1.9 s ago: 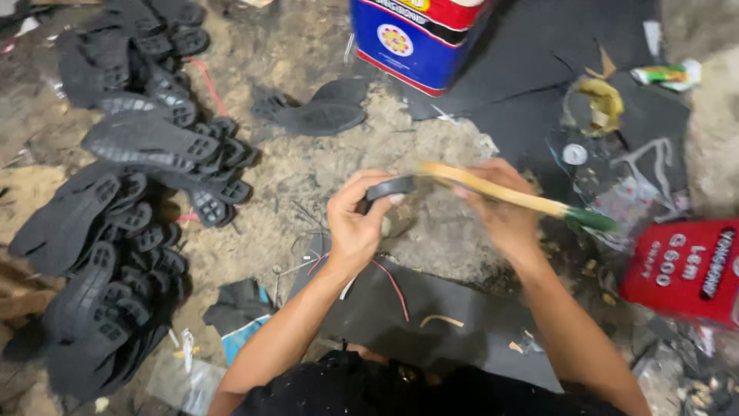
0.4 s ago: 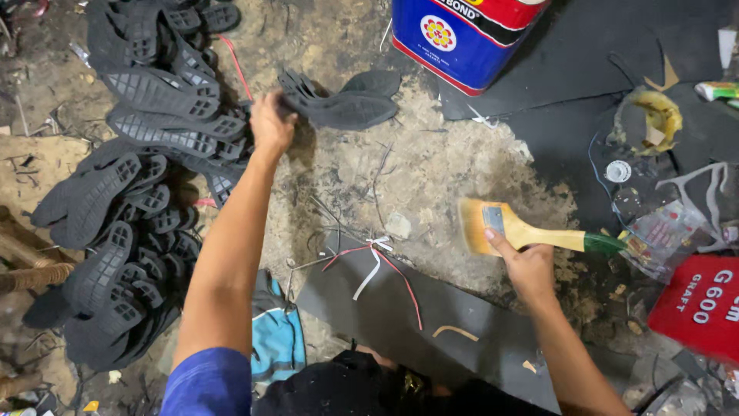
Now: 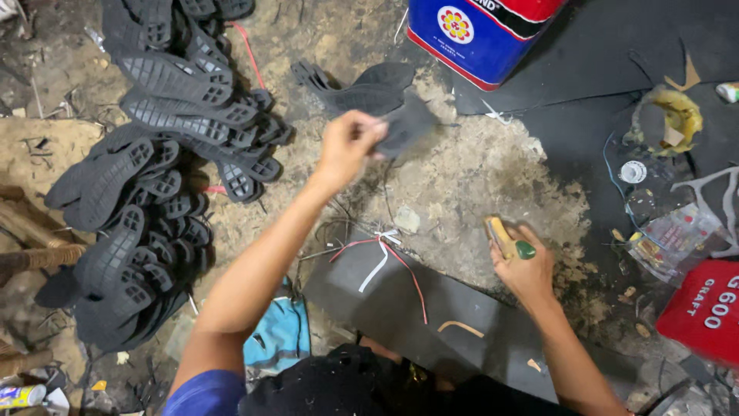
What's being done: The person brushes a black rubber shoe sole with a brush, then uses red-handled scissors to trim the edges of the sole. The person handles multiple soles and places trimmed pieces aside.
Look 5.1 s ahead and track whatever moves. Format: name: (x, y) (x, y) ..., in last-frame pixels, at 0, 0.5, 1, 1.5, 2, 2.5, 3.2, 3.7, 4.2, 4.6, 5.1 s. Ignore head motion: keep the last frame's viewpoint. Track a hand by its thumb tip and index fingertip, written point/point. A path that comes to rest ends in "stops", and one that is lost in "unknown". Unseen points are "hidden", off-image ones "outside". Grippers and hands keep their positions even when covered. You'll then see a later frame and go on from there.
wide wooden paintbrush with green tip: (508, 242) (536, 236) (485, 180) (442, 222) (554, 212) (604, 237) (498, 179) (553, 177) (621, 221) (609, 209) (528, 214)
black rubber shoe sole: (398, 127) (471, 194) (470, 194) (471, 190) (471, 194) (479, 187) (464, 209) (469, 205) (308, 85) (446, 192) (479, 232)
left hand: (383, 126)/(380, 128) (434, 241)/(427, 220) (427, 271)/(435, 242) (429, 271)/(435, 242) (482, 181)/(475, 151) (450, 216)/(442, 198) (421, 274)/(427, 246) (439, 256)/(431, 226) (277, 135)/(279, 111) (415, 240)/(429, 214) (448, 255)/(450, 211)
right hand: (492, 243)/(505, 227) (505, 235)/(512, 221) (465, 198)/(461, 184) (441, 217)/(429, 199) (521, 190)/(533, 183) (580, 212)/(592, 207) (475, 194)/(469, 177) (522, 164)/(535, 155) (586, 200)/(601, 196) (578, 192)/(591, 183) (501, 210)/(502, 198)

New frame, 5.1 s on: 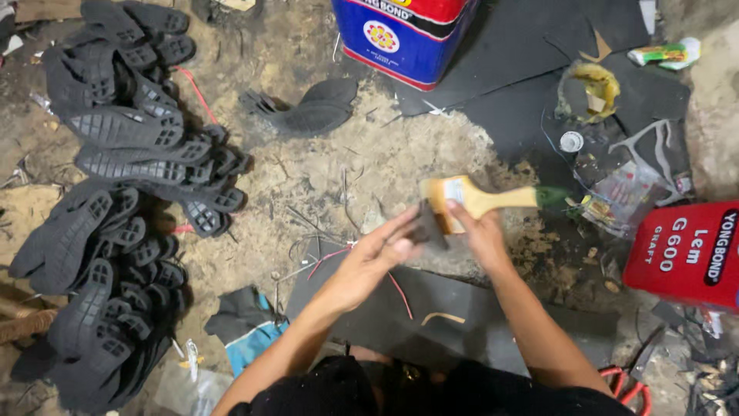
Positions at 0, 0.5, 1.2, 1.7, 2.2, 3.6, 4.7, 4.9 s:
wide wooden paintbrush with green tip: (483, 201) (546, 183) (412, 214) (465, 141) (432, 225) (509, 197) (503, 212) (508, 215)
black rubber shoe sole: (430, 225) (448, 186) (434, 188) (433, 195) (436, 187) (387, 207) (138, 126) (123, 125)
left hand: (408, 252)/(405, 211) (429, 248)/(412, 208) (409, 273)/(410, 242) (409, 273)/(412, 242) (415, 273)/(414, 243) (391, 224)/(405, 200) (238, 133)/(214, 105) (257, 113)/(236, 71)
right hand: (458, 201)/(457, 190) (518, 168)/(522, 163) (414, 194)/(403, 179) (439, 158)/(446, 148) (438, 221)/(440, 210) (460, 199)/(464, 180) (466, 214)/(468, 204) (468, 219)/(471, 210)

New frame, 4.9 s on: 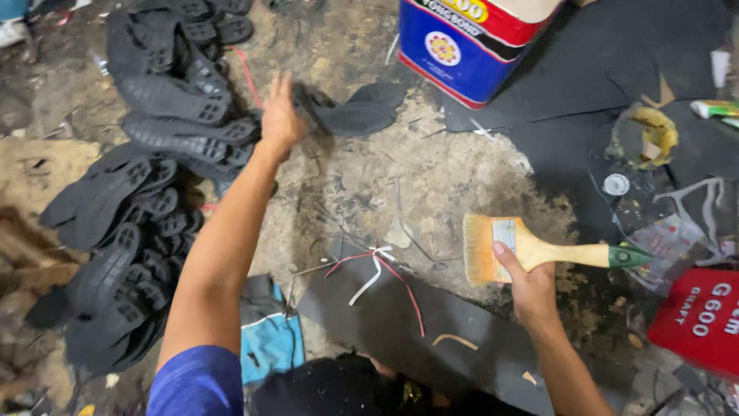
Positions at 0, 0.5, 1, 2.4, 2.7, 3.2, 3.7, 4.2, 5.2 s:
wide wooden paintbrush with green tip: (538, 251) (534, 255) (515, 268) (518, 182) (523, 169) (598, 251) (554, 229) (500, 192) (586, 247)
black rubber shoe sole: (350, 118) (354, 141) (477, 209) (465, 221) (467, 223) (478, 223) (457, 226) (455, 226) (319, 124)
left hand: (301, 108)/(289, 64) (335, 140)/(324, 142) (434, 240)/(432, 223) (425, 291)/(430, 263) (424, 288)/(429, 268) (493, 212)/(478, 206) (438, 294)/(445, 273) (416, 290)/(425, 259) (298, 161)/(283, 140)
right hand: (496, 248)/(500, 239) (499, 254)/(503, 250) (508, 266)/(514, 254) (493, 199)/(499, 194) (507, 182)/(509, 186) (572, 228)/(585, 222) (520, 219)/(532, 213) (469, 206)/(471, 190) (556, 229)/(566, 222)

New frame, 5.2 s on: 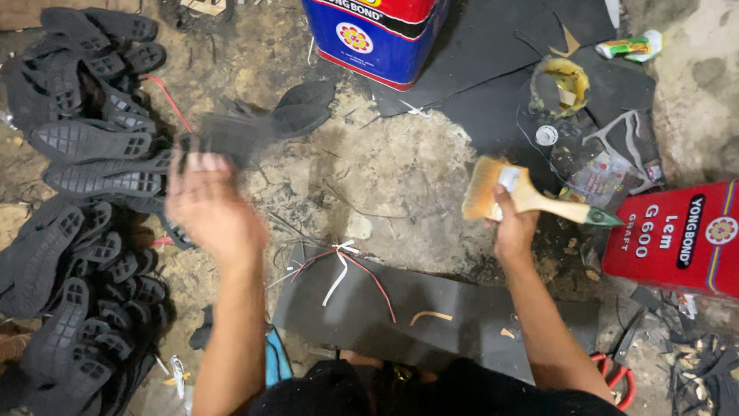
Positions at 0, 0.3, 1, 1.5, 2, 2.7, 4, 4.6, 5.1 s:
wide wooden paintbrush with green tip: (529, 199) (528, 193) (424, 224) (474, 172) (455, 192) (459, 117) (428, 171) (509, 202) (463, 234)
black rubber shoe sole: (237, 133) (163, 221) (396, 227) (420, 190) (410, 196) (411, 195) (407, 203) (416, 209) (363, 218)
left hand: (227, 174)/(207, 157) (294, 238)/(275, 220) (371, 256)/(375, 244) (418, 249)/(408, 204) (400, 255)/(391, 233) (389, 272)/(389, 242) (384, 277)/(382, 250) (394, 236)/(387, 218) (373, 218)/(375, 199)
right hand: (499, 188)/(507, 179) (501, 182)/(507, 174) (416, 221)/(424, 206) (441, 177)/(446, 169) (423, 198)/(432, 185) (432, 134)/(438, 129) (415, 183)/(429, 169) (476, 190)/(486, 179) (410, 210)/(406, 190)

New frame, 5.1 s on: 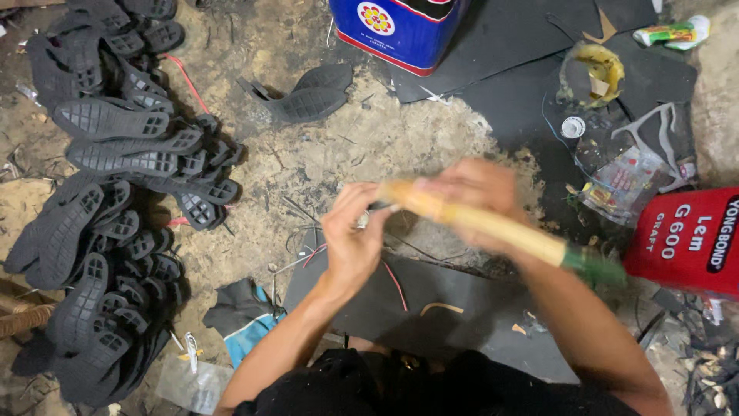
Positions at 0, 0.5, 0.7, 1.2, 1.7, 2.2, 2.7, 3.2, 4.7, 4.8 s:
wide wooden paintbrush with green tip: (485, 224) (521, 213) (463, 218) (496, 212) (510, 220) (493, 220) (433, 237) (419, 178) (555, 198) (561, 198)
black rubber shoe sole: (381, 205) (393, 201) (347, 188) (104, 118) (94, 120) stops
black rubber shoe sole: (300, 105) (300, 105) (300, 105) (300, 105) (297, 110) (419, 138) (426, 190) (422, 195) (441, 163) (420, 157)
left hand: (392, 205)/(395, 185) (393, 206)/(385, 188) (335, 177)/(325, 162) (176, 109)/(159, 80) (259, 113)/(252, 107) (384, 153)/(385, 147) (408, 293)/(408, 245) (403, 278)/(407, 244) (435, 175)/(427, 179) (421, 181)/(413, 188)
right hand: (431, 197)/(427, 177) (451, 203)/(462, 176) (427, 223)/(430, 206) (458, 210)/(459, 200) (472, 218)/(475, 213) (474, 222)/(481, 211) (430, 230)/(430, 216) (424, 179)/(430, 173) (518, 183)/(530, 176) (526, 184)/(542, 177)

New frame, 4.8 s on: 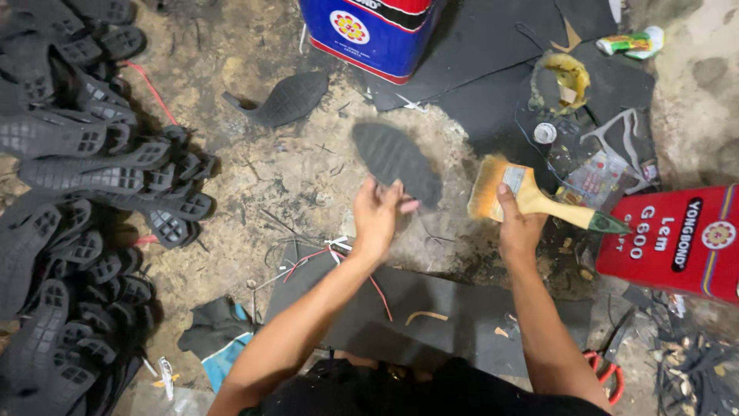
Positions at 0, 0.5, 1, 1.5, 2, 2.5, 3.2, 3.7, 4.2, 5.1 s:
wide wooden paintbrush with green tip: (533, 201) (398, 225) (390, 201) (498, 204) (564, 183) (546, 183) (486, 183) (479, 182) (397, 201) (408, 137)
black rubber shoe sole: (397, 164) (400, 187) (400, 190) (401, 186) outside (431, 230) (438, 206) (399, 187) (386, 188) (386, 195)
left hand: (399, 188)/(391, 195) (376, 263)/(377, 233) (377, 264)/(378, 238) (376, 209)/(372, 214) (51, 303)/outside (389, 247)/(398, 234) (422, 260)/(409, 206) (384, 239)/(382, 204) (383, 264)/(375, 236) (377, 271)/(372, 241)
right hand: (500, 189)/(515, 181) (396, 223)/(398, 209) (391, 197)/(383, 183) (466, 198)/(472, 192) (526, 172)/(543, 159) (510, 172)/(525, 157) (441, 190)/(437, 182) (450, 172)/(452, 165) (407, 198)/(410, 191) (384, 152)/(388, 142)

